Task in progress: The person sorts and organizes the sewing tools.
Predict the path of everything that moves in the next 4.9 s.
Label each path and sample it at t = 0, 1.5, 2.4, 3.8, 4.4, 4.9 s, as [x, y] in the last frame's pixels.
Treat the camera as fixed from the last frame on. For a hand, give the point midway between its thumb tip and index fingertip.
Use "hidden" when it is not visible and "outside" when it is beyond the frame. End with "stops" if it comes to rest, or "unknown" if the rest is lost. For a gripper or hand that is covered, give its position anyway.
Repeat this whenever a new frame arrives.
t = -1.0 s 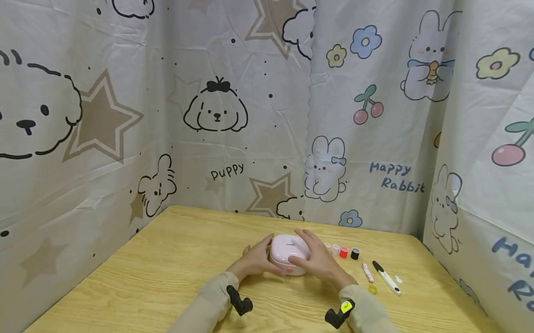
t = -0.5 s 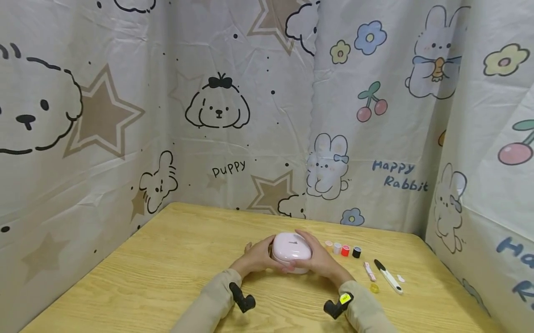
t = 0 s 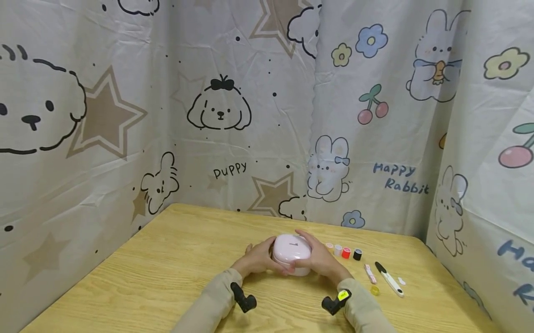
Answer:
right hand: [292, 242] [295, 237] [299, 231] [305, 221] [306, 218] [307, 217]

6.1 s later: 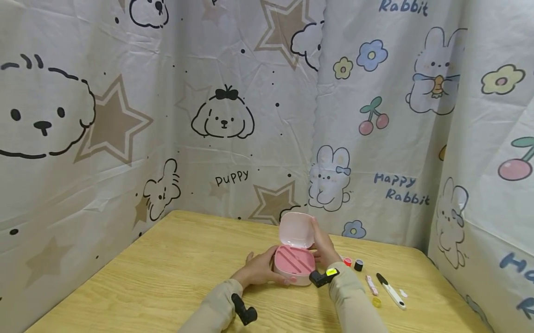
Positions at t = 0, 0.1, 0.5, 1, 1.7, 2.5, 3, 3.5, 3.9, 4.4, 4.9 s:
right hand: [310, 223] [311, 223] [311, 227] [312, 230] [311, 230] [317, 224] [323, 222] [319, 219] [318, 214] [309, 221] [296, 229]

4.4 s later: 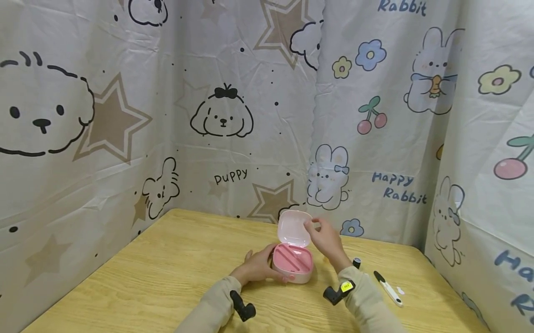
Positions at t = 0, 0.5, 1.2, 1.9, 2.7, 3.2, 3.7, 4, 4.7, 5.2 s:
right hand: [307, 220] [295, 227] [288, 239] [285, 247] [285, 252] [284, 252] [285, 252] [286, 251] stops

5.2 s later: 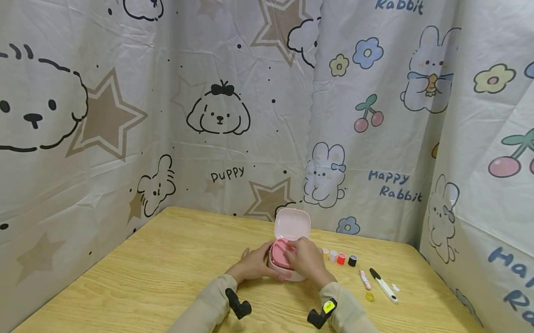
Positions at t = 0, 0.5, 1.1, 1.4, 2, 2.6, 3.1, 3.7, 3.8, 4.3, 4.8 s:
dark pink insert tray: [285, 253] [286, 252] [290, 249] [294, 247] [305, 245] [317, 245] [327, 253] [330, 260] [330, 261] [331, 267] [332, 271]
right hand: [285, 246] [286, 247] [291, 242] [294, 239] [305, 237] [315, 238] [323, 242] [324, 249] [323, 250] [323, 256] [324, 261]

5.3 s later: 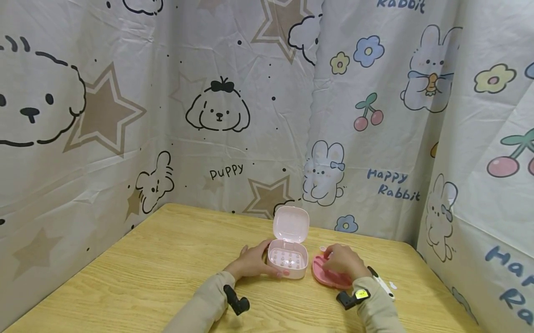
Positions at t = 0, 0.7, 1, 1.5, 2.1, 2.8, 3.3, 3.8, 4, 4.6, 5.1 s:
right hand: [322, 261] [322, 261] [322, 261] [323, 261] [323, 260] [331, 244] [340, 239] [346, 243] [346, 247] [347, 253] [348, 254]

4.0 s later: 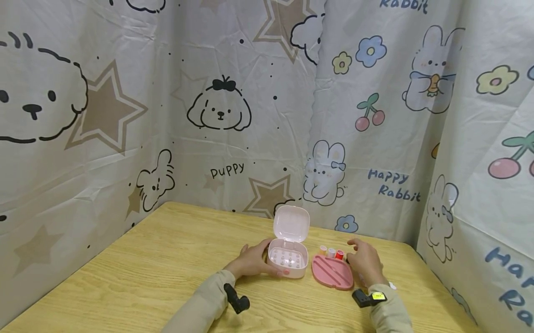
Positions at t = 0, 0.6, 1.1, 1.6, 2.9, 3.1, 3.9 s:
black thread spool: hidden [351, 257] [351, 257] [352, 256] [353, 254] [352, 250] [339, 242]
right hand: [346, 247] [347, 253] [348, 254] [348, 254] [349, 251] [348, 248] [335, 240]

